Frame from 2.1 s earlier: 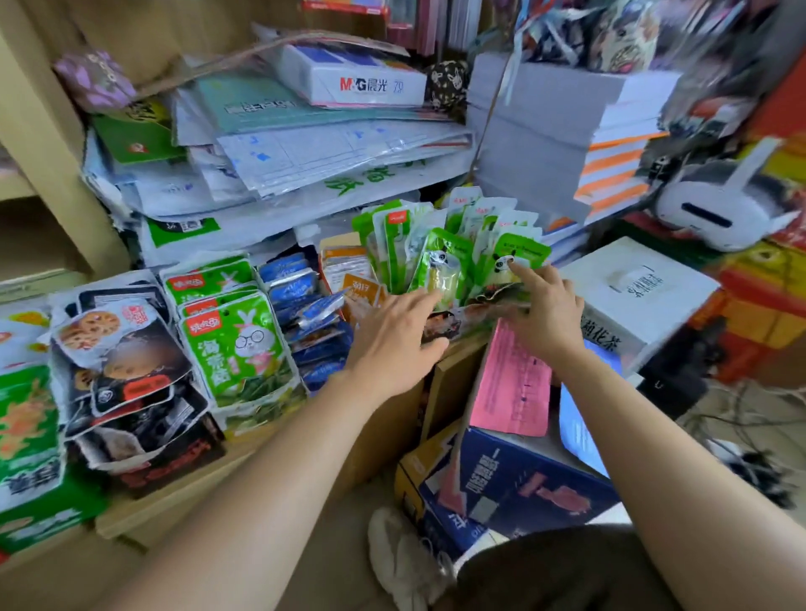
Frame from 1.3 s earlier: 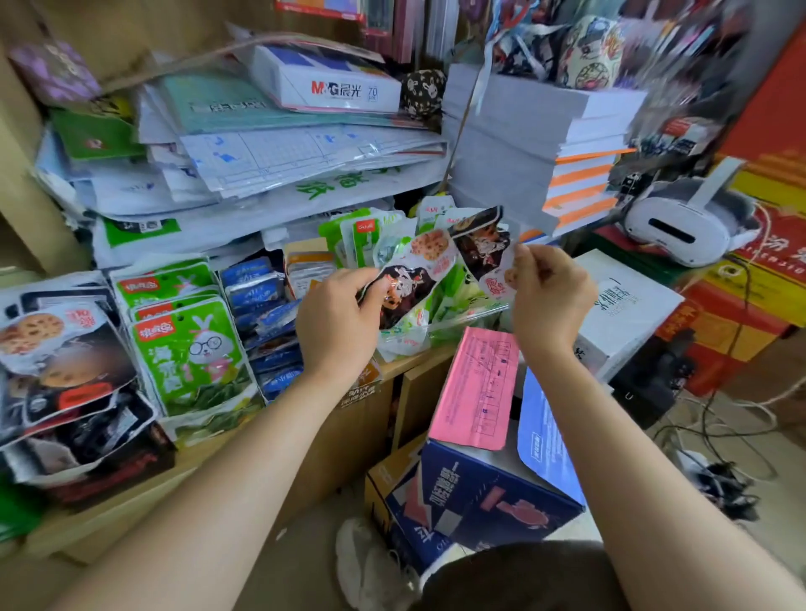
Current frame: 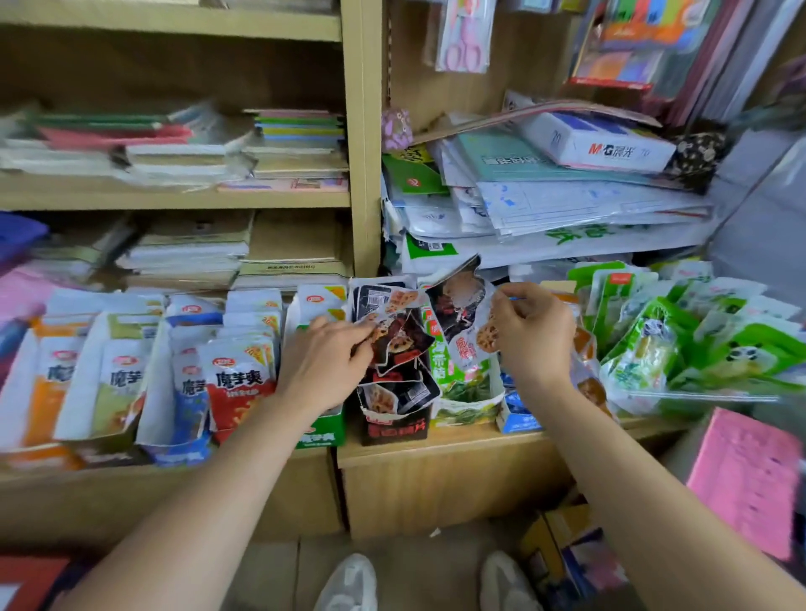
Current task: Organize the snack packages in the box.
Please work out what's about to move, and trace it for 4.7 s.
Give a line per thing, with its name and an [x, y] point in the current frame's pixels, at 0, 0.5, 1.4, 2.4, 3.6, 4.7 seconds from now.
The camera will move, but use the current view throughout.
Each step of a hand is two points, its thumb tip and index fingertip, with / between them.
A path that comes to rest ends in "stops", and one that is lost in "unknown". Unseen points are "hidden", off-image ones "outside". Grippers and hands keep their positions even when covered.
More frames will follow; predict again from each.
black pirate snack packet: [397, 331] [387, 354] [330, 351] [348, 374] stops
black pirate snack packet: [465, 310] [443, 284] [402, 316] [386, 319] stops
green panda snack packet: [646, 346] [646, 346] [646, 346] [646, 346] [646, 346] [664, 367]
left hand: [367, 332]/[377, 311] [377, 340]/[375, 296] [429, 333]/[403, 318] [570, 392]/[579, 354] [568, 356]/[578, 344] [670, 334]/[674, 333]
right hand: [506, 292]/[499, 291] [475, 276]/[483, 246] [508, 371]/[499, 359] [622, 355]/[662, 331] [648, 413]/[645, 385] [715, 377]/[730, 349]

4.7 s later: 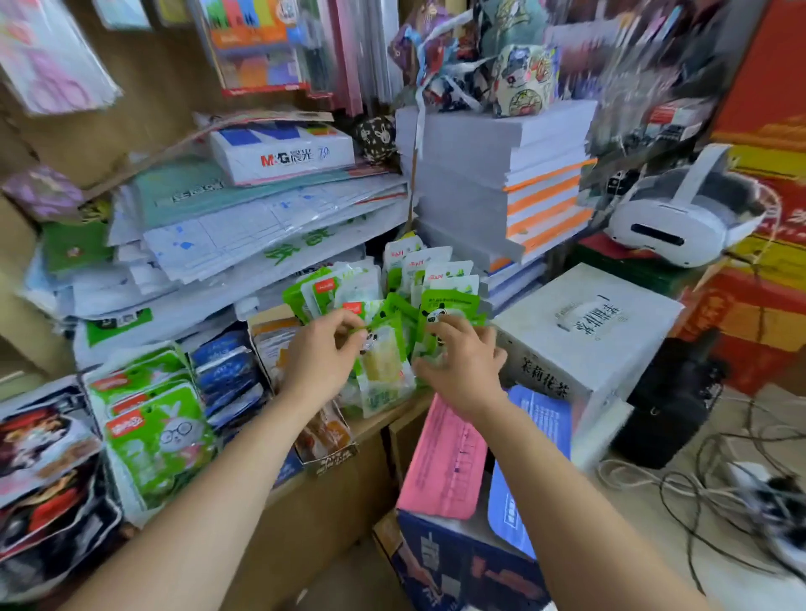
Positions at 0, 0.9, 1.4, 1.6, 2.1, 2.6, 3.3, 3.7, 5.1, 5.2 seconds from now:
green panda snack packet: [382, 359] [376, 345] [339, 325] [362, 349] [342, 347] [337, 338] [337, 327] [352, 351] [335, 340] [335, 340]
green panda snack packet: [441, 350] [413, 368] [403, 366] [397, 370] [373, 366] [378, 361] [376, 361] [406, 287] [373, 337] [374, 360]
left hand: [365, 331]/[366, 329] [374, 321]/[362, 308] [318, 318]/[314, 313] [349, 342]/[349, 315] [317, 326]/[325, 304] [336, 339]/[332, 287] [346, 334]/[329, 299] [327, 331]/[322, 293] [318, 325]/[322, 298] [320, 324]/[323, 298]
right hand: [413, 356]/[424, 321] [410, 350]/[422, 354] [411, 351]/[408, 350] [397, 348]/[399, 335] [364, 332]/[387, 316] [397, 333]/[395, 300] [392, 312]/[390, 312] [438, 242]/[433, 242] [389, 297]/[393, 305] [381, 318]/[386, 325]

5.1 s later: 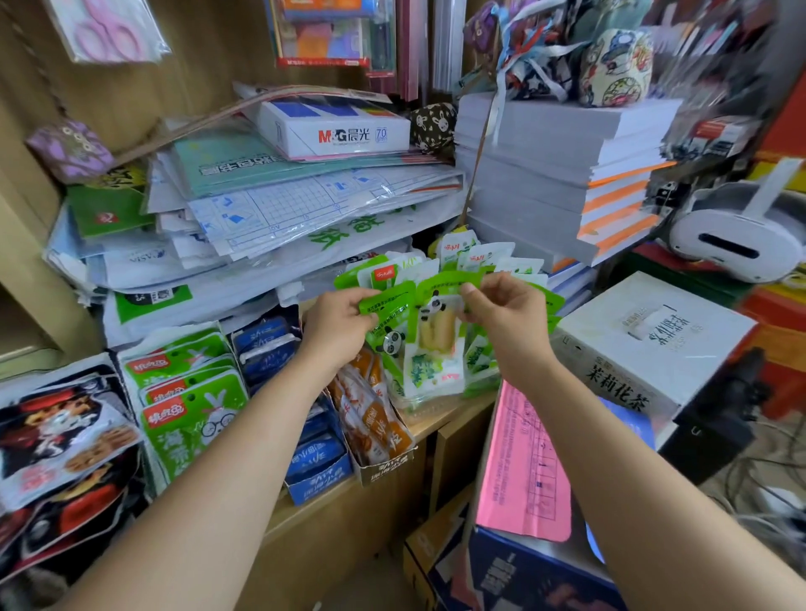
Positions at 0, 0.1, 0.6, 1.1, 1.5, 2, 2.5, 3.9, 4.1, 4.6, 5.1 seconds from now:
green panda snack packet: [394, 334] [395, 334] [403, 326] [399, 315] [396, 305] [396, 305] hidden hidden hidden hidden hidden
green panda snack packet: [438, 333] [435, 358] [418, 368] [419, 359] [415, 350] [416, 359] [432, 358] [440, 362] stops
left hand: [377, 316]/[381, 287] [379, 316]/[383, 287] [408, 335]/[395, 275] [401, 290]/[396, 258] [374, 280]/[376, 280] [397, 316]/[391, 261] [415, 324]/[433, 279] [515, 335]/[507, 334] [461, 309]/[474, 295] [437, 286]/[442, 294] [461, 290]/[464, 289]
right hand: [463, 290]/[469, 299] [449, 313]/[455, 321] [415, 355]/[425, 312] [408, 357]/[425, 301] [405, 349]/[430, 299] [397, 353]/[407, 297] [502, 286]/[494, 275] [513, 319]/[546, 258] [505, 320]/[513, 273] [502, 318]/[513, 276] [502, 316]/[520, 271]

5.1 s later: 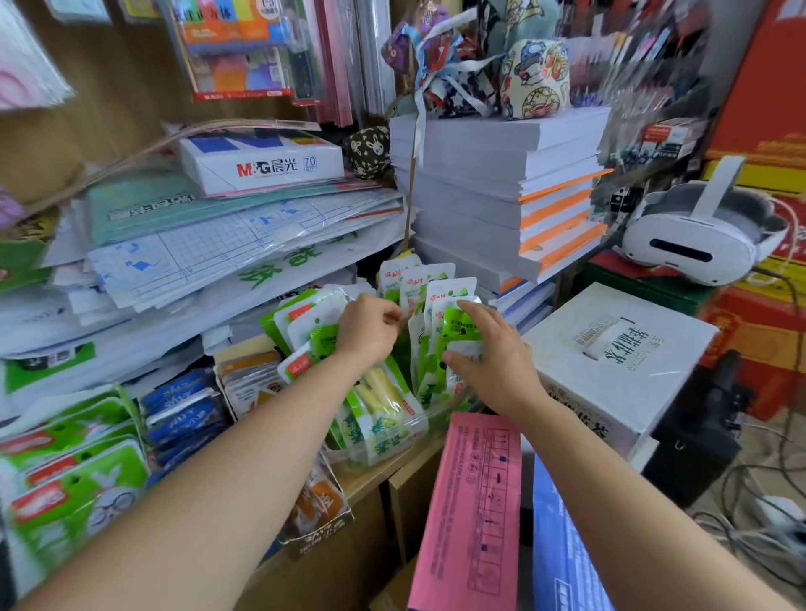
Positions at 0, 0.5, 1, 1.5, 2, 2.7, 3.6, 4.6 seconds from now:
green panda snack packet: [382, 401] [382, 401] [373, 408] [355, 404] [338, 398] [326, 401] [320, 398] [338, 399]
left hand: [405, 320]/[408, 319] [387, 311]/[390, 295] [384, 353]/[385, 315] [358, 360]/[344, 320] [352, 360]/[335, 300] [327, 363]/[306, 303] [282, 309]/[288, 311] [313, 338]/[310, 302]
right hand: [445, 347]/[461, 296] [448, 346]/[486, 289] [438, 349]/[448, 291] [366, 297]/[363, 279] [339, 286]/[341, 290] [349, 303]/[350, 303] [299, 343]/[294, 315] [334, 372]/[376, 305]

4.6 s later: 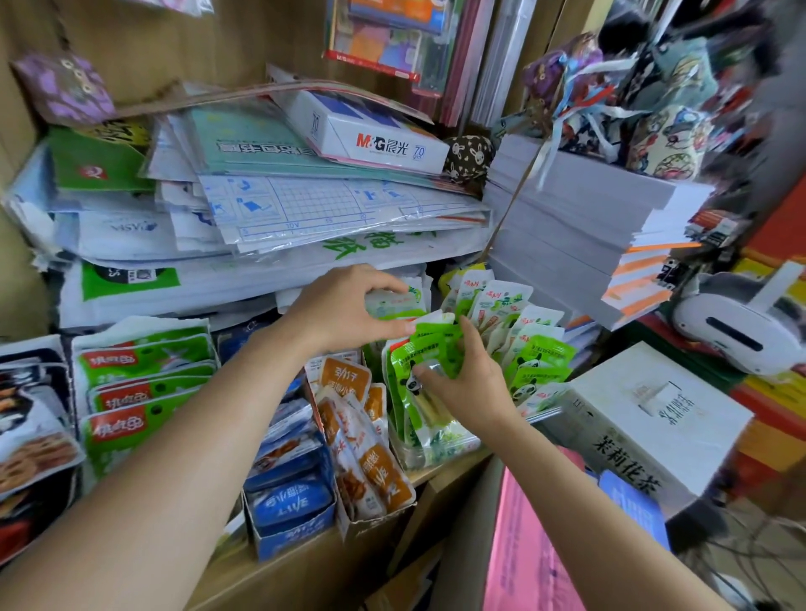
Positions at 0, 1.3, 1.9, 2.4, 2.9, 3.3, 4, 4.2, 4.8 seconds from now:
green panda snack packet: [428, 393] [432, 390] [425, 391] [425, 389] [436, 399] [418, 383] [439, 367] stops
orange and white snack packets: [365, 456] [365, 456] [365, 456] [365, 456] [365, 456] [365, 456] [356, 439] [351, 431] [400, 427]
left hand: [419, 327]/[408, 289] [369, 317]/[376, 308] [410, 355]/[394, 268] [407, 351]/[402, 268] [392, 374]/[405, 296] [399, 377]/[400, 305] [308, 472]/[325, 431] [310, 474]/[323, 443] [372, 435]/[356, 349]
right hand: [415, 365]/[463, 309] [426, 370]/[444, 307] [489, 287]/[482, 288] [457, 264]/[415, 284] [397, 369]/[423, 296] [398, 419]/[429, 335] [362, 502]/[380, 457] [349, 476]/[371, 465] [438, 421]/[436, 419]

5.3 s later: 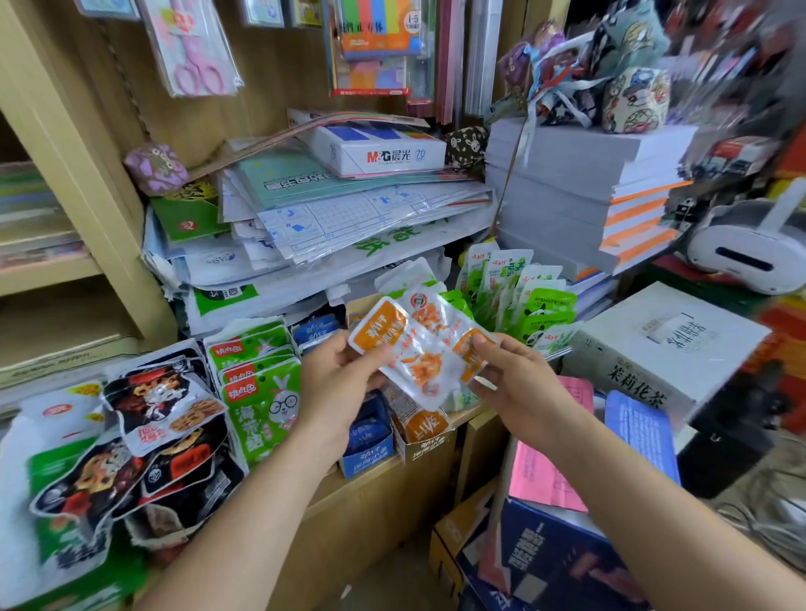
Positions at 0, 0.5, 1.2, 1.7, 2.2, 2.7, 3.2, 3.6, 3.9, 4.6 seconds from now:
orange and white snack packets: [416, 349] [365, 364] [337, 361] [314, 361] [327, 340] [395, 340] [403, 376] [409, 388] [400, 376] [410, 401]
orange and white snack packets: [422, 420] [422, 420] [422, 420] [393, 402] [401, 381] [484, 332] [506, 335] [509, 342] [510, 342] [497, 353]
left hand: [389, 350]/[385, 342] [358, 341]/[359, 329] [337, 342]/[328, 343] [303, 347]/[297, 332] [321, 319]/[303, 339] [395, 326]/[391, 313] [409, 357]/[394, 358] [408, 372]/[394, 373] [392, 370]/[381, 381] [407, 373]/[407, 358]
right hand: [470, 341]/[473, 348] [458, 373]/[459, 362] [425, 356]/[430, 334] [393, 376]/[397, 336] [408, 347]/[412, 325] [498, 305]/[510, 287] [513, 306]/[527, 289] [513, 312]/[525, 293] [514, 311]/[526, 292] [504, 323]/[509, 311]

